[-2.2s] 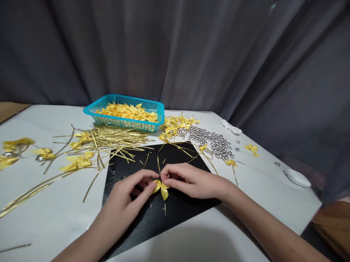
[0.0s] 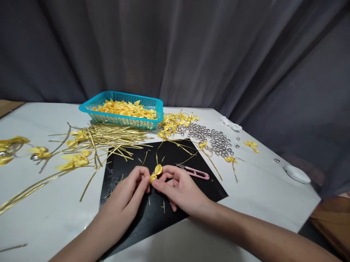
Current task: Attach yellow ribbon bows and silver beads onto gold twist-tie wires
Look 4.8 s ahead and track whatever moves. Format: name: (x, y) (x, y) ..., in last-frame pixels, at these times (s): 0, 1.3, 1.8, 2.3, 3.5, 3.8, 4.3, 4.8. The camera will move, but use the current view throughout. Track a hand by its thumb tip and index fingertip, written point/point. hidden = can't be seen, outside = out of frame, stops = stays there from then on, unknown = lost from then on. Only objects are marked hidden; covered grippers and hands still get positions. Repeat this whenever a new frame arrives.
yellow ribbon bow: (156, 173) (116, 154) (138, 163) (156, 166) (152, 172) (151, 170) (145, 175) (150, 173)
gold twist-tie wire: hidden (134, 175) (145, 174) hidden hidden hidden (154, 166) (156, 174)
left hand: (147, 177)/(147, 186) (111, 159)/(106, 166) (133, 166)/(132, 166) (152, 181)/(155, 179) (148, 175)/(145, 173) (147, 173)/(141, 172) (142, 168)/(143, 168) (147, 175)/(148, 173)
right hand: (146, 182)/(152, 180) (152, 182)/(144, 177) (155, 166)/(160, 171) (150, 175)/(158, 176) (159, 159)/(162, 162) (159, 159)/(162, 162) (155, 184)/(150, 187) (163, 164)/(165, 167)

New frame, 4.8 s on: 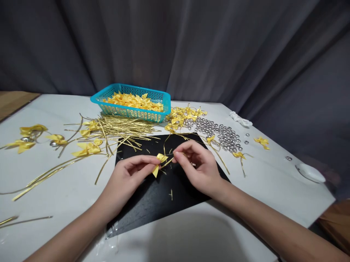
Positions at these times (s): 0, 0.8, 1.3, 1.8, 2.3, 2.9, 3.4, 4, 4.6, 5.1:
yellow ribbon bow: (160, 162) (160, 166) (159, 167) (159, 168) (159, 169) (159, 175) (160, 167) (160, 162) (158, 166) (160, 166)
left hand: (157, 164)/(157, 163) (162, 169)/(161, 162) (160, 169)/(160, 161) (161, 170)/(160, 161) (161, 171)/(161, 163) (162, 174)/(166, 170) (160, 171)/(156, 156) (157, 170)/(156, 170) (158, 169)/(154, 157) (162, 170)/(158, 154)
right hand: (173, 154)/(175, 157) (172, 166)/(166, 168) (172, 168)/(166, 170) (171, 168)/(166, 171) (172, 172)/(168, 178) (166, 183)/(168, 192) (166, 180)/(162, 186) (165, 173)/(163, 175) (167, 172)/(163, 175) (167, 175)/(164, 180)

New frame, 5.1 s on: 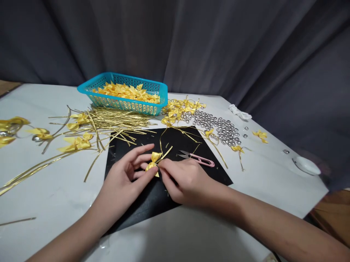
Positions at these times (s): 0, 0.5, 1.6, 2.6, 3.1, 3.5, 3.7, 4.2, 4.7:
left hand: (157, 166)/(153, 149) (156, 160)/(154, 163) (154, 162)/(151, 157) (154, 160)/(149, 157) (157, 163)/(156, 158) (157, 163)/(154, 159) (156, 164)/(155, 159) (157, 168)/(153, 161) (151, 173)/(153, 173)

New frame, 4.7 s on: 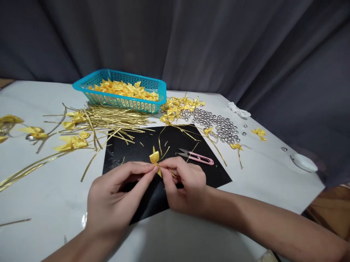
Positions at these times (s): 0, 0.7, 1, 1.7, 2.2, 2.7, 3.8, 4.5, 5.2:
yellow ribbon bow: (155, 159) (154, 159) (155, 158) (158, 157) (163, 160) (157, 162) (160, 166) (160, 164) (153, 156)
gold twist-tie wire: (163, 156) (163, 156) (165, 153) hidden hidden hidden (157, 160) (162, 156) (151, 169)
left hand: (149, 172)/(152, 172) (150, 172)/(153, 173) (146, 175)/(153, 174) (140, 173)/(154, 166) (138, 177)/(155, 169) (137, 177)/(153, 173) (139, 176)/(150, 173) (145, 170)/(150, 166) (150, 159)/(144, 163)
right hand: (161, 170)/(157, 170) (161, 170)/(158, 170) (160, 168)/(156, 169) (159, 166)/(155, 169) (157, 166)/(152, 173) (161, 169)/(151, 174) (161, 167)/(160, 170) (153, 168)/(153, 159) (144, 169)/(153, 167)

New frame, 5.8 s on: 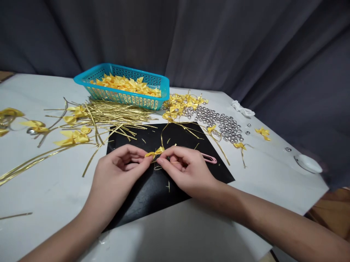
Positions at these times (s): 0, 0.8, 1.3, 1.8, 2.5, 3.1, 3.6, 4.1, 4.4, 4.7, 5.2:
yellow ribbon bow: (156, 153) (155, 153) (155, 153) (157, 156) (157, 156) (157, 156) (157, 154) (160, 154) (163, 156) (166, 158) (162, 154)
gold twist-tie wire: (158, 164) (165, 154) (164, 157) (166, 155) (166, 155) (166, 155) (166, 154) (166, 155) (168, 153) (164, 157) (166, 155)
left hand: (152, 158)/(146, 159) (154, 158)/(153, 161) (155, 157)/(151, 160) (156, 162)/(153, 162) (155, 161)/(152, 163) (156, 160)/(153, 162) (154, 158)/(153, 161) (148, 170)/(157, 166) (148, 179)/(161, 167) (147, 183)/(161, 170) (148, 174)/(158, 169)
right hand: (155, 161)/(156, 165) (165, 166)/(158, 171) (168, 166)/(161, 170) (169, 168)/(162, 171) (168, 166)/(161, 170) (168, 166)/(162, 171) (168, 167)/(163, 172) (167, 169)/(161, 169) (169, 175)/(164, 177) (167, 176)/(163, 178) (156, 161)/(167, 167)

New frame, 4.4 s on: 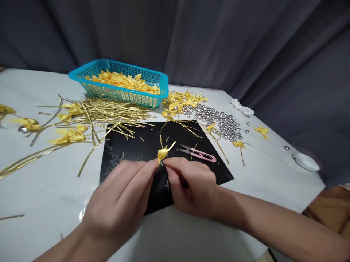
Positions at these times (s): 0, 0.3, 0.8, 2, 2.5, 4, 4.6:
yellow ribbon bow: (162, 155) (165, 157) (161, 153) (154, 148) (155, 150) (163, 160) (159, 155)
gold twist-tie wire: (167, 151) (163, 156) (165, 153) (158, 157) (159, 157) (160, 157) (154, 161)
left hand: (146, 178)/(160, 166) (146, 182)/(160, 169) (146, 173)/(156, 168) (151, 153)/(150, 156) (153, 156)/(153, 157) (149, 182)/(158, 177) (147, 176)/(157, 171)
right hand: (168, 174)/(163, 176) (166, 175)/(162, 178) (155, 160)/(166, 166) (166, 153)/(160, 154) (164, 156)/(157, 155) (169, 176)/(158, 171) (156, 161)/(164, 165)

